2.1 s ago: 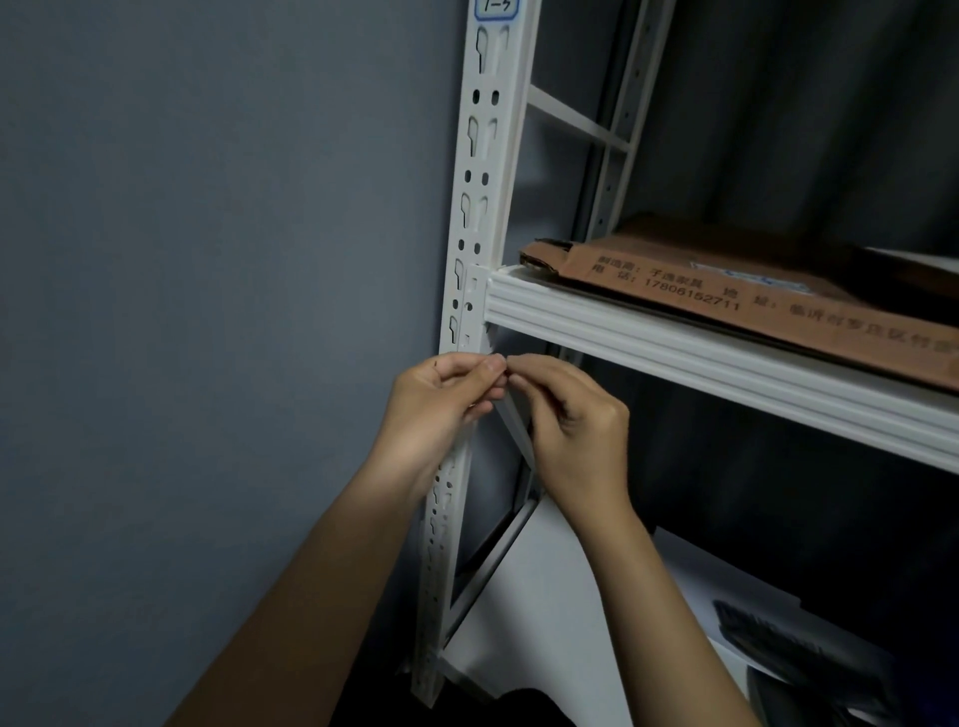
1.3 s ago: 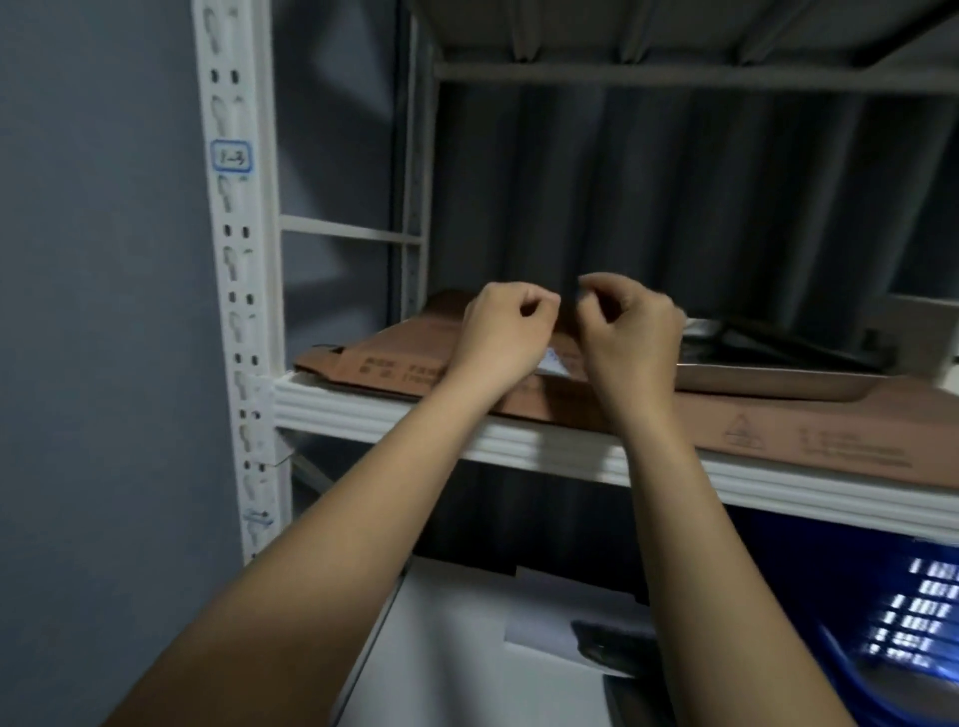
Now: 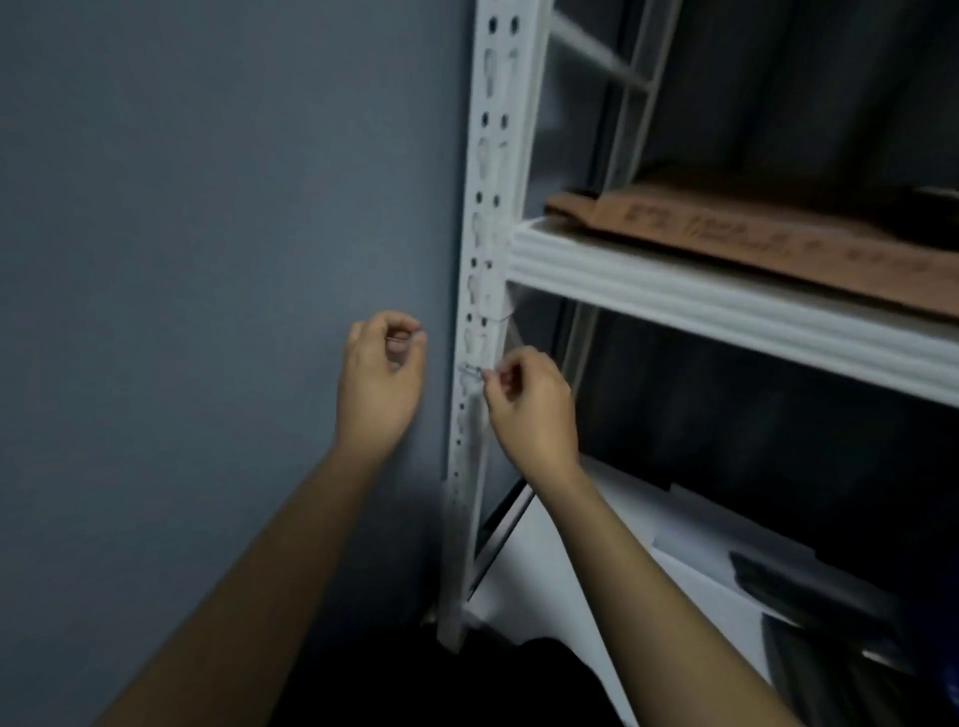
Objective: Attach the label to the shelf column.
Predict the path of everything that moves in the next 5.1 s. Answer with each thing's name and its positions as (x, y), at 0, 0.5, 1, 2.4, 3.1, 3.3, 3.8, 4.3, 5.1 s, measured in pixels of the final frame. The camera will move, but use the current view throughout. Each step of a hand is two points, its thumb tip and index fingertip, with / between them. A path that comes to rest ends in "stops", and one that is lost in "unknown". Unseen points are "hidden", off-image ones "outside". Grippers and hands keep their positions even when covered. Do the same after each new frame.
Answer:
left hand: (414, 333)/(415, 329) (452, 363)/(451, 351) (458, 362)/(463, 356) (462, 360)/(464, 364) (461, 370)/(465, 365) (462, 359)/(462, 362) (460, 369)/(465, 361) (453, 375)/(451, 366) (455, 373)/(456, 362)
right hand: (487, 372)/(498, 374) (471, 363)/(484, 346) (477, 367)/(478, 347) (484, 372)/(489, 339) (481, 380)/(488, 342) (481, 377)/(490, 342) (480, 382)/(489, 340) (487, 372)/(495, 364) (490, 376)/(492, 373)

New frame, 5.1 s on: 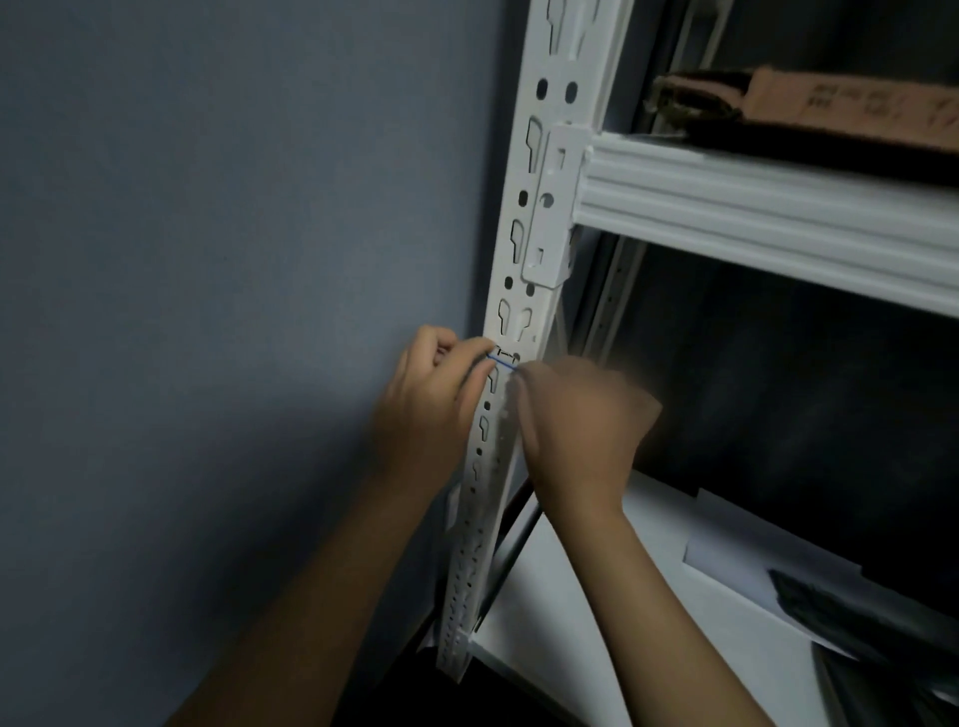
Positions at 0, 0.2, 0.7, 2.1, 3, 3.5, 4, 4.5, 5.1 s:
left hand: (483, 361)/(484, 346) (495, 360)/(488, 352) (489, 361)/(481, 362) (523, 364)/(523, 370) (524, 397)/(520, 405) (497, 373)/(505, 367) (507, 378)/(512, 372) (512, 389)/(512, 390) (520, 363)/(519, 366)
right hand: (532, 367)/(535, 362) (517, 390)/(521, 391) (529, 380)/(525, 372) (545, 359)/(538, 324) (546, 362)/(537, 328) (542, 374)/(545, 328) (519, 382)/(511, 359) (542, 394)/(535, 390) (554, 365)/(550, 358)

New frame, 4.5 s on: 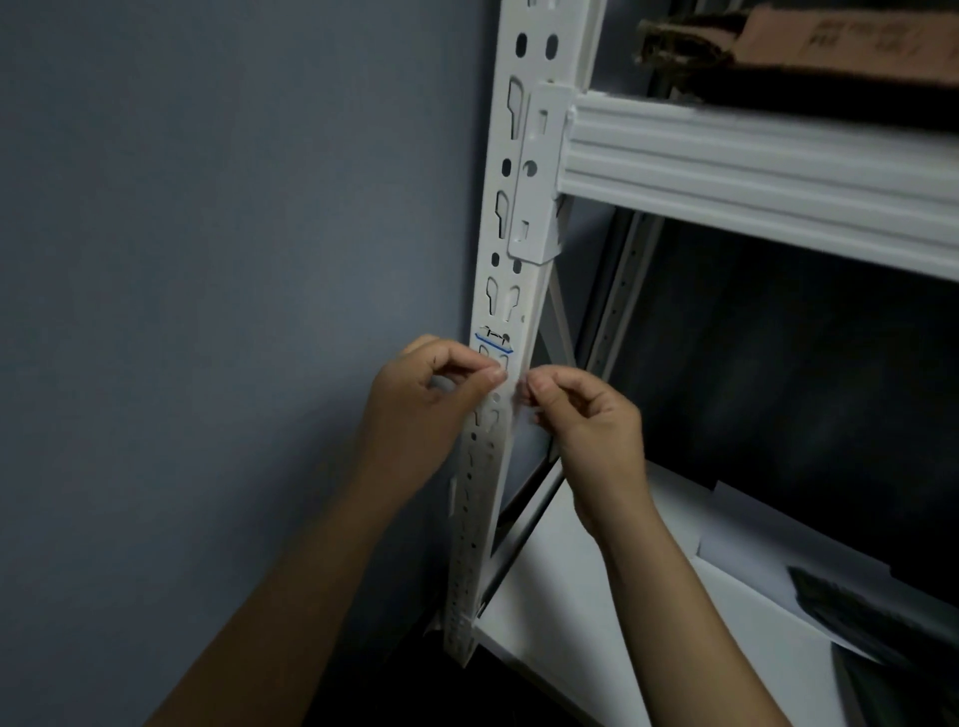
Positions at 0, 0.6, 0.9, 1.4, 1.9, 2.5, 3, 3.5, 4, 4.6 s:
left hand: (498, 371)/(496, 372) (509, 345)/(508, 348) (505, 343)/(507, 349) (515, 346)/(508, 352) (498, 352)/(501, 356) (506, 346)/(502, 363) (512, 351)/(509, 368) (510, 351)/(509, 363) (515, 355)/(513, 365) (506, 350)/(505, 351)
right hand: (532, 378)/(523, 373) (546, 347)/(541, 340) (543, 347)/(537, 338) (540, 349)/(535, 341) (543, 353)/(536, 345) (539, 351)/(536, 340) (541, 346)/(538, 339) (539, 351)/(535, 340) stops

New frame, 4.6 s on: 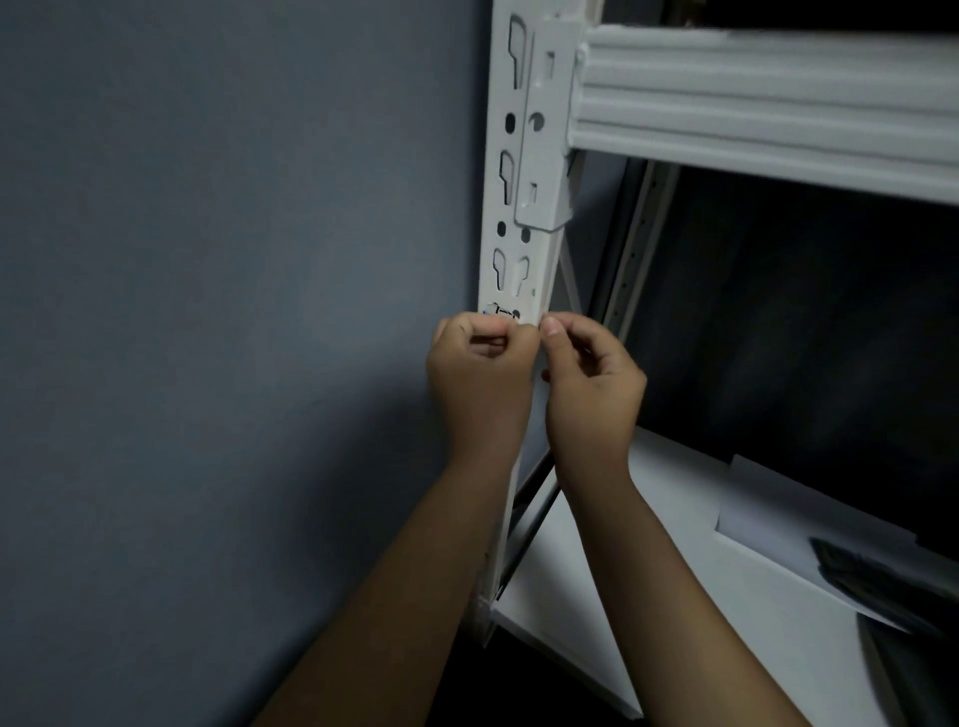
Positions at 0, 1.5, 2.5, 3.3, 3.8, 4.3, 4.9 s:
left hand: (517, 326)/(517, 327) (505, 328)/(508, 331) (508, 315)/(508, 273) (508, 314)/(504, 275) (492, 306)/(502, 276) (485, 329)/(480, 295) (510, 329)/(514, 322)
right hand: (550, 325)/(545, 318) (551, 326)/(544, 318) (519, 328)/(527, 322) (516, 325)/(526, 334) (521, 333)/(524, 338) (527, 339)/(528, 332) (534, 344)/(535, 332)

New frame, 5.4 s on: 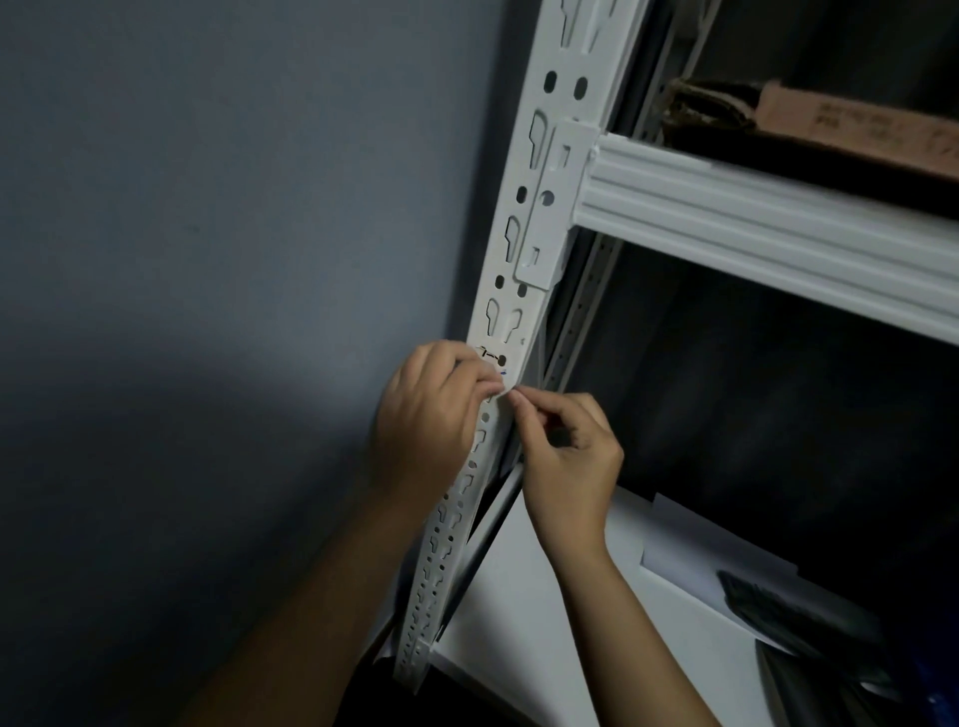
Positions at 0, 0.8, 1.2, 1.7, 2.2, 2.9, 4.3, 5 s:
left hand: (488, 375)/(485, 376) (494, 400)/(503, 381) (489, 402)/(500, 385) (494, 370)/(493, 361) (494, 371)/(481, 366) (498, 394)/(486, 385) (492, 358)/(484, 362) (484, 376)/(475, 372)
right hand: (513, 396)/(514, 385) (506, 400)/(507, 375) (509, 408)/(497, 399) (533, 366)/(532, 352) (513, 378)/(533, 361) (511, 380)/(532, 366) stops

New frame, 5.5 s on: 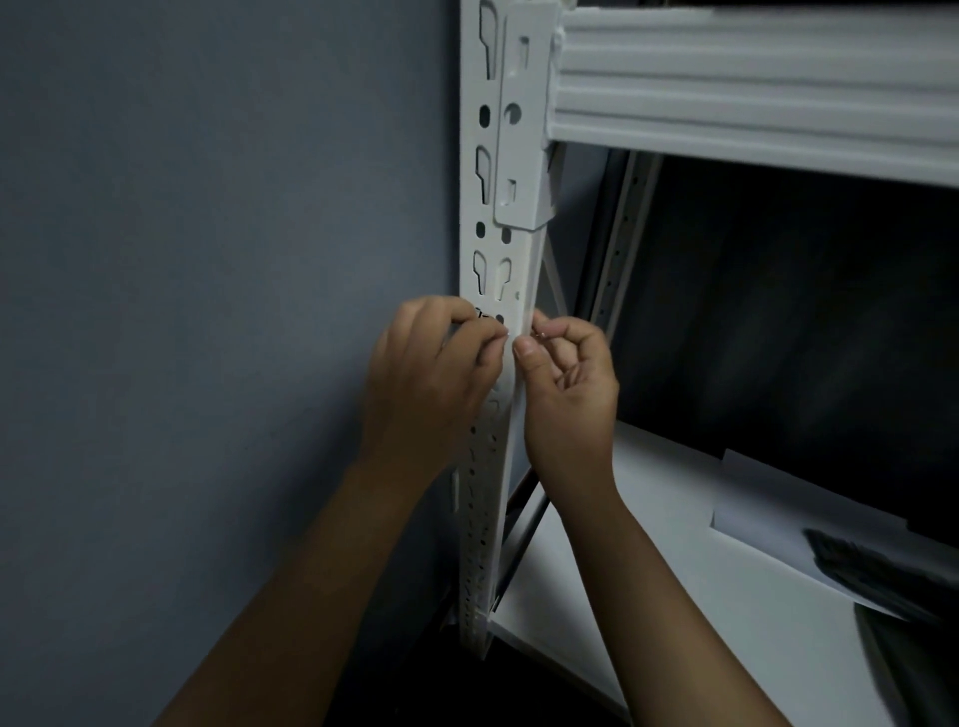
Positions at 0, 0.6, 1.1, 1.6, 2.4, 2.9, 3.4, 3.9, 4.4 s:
left hand: (491, 331)/(484, 328) (489, 321)/(481, 332) (480, 376)/(467, 383) (484, 343)/(487, 351) (497, 371)/(512, 378) (485, 342)/(491, 349) (494, 348)/(490, 338) (504, 354)/(496, 341) (503, 344)/(500, 333)
right hand: (517, 342)/(534, 328) (518, 343)/(534, 330) (517, 343)/(533, 334) (527, 343)/(536, 326) (509, 375)/(510, 355) (539, 370)/(524, 363) (532, 376)/(524, 365) (524, 374)/(524, 358) (529, 371)/(528, 347)

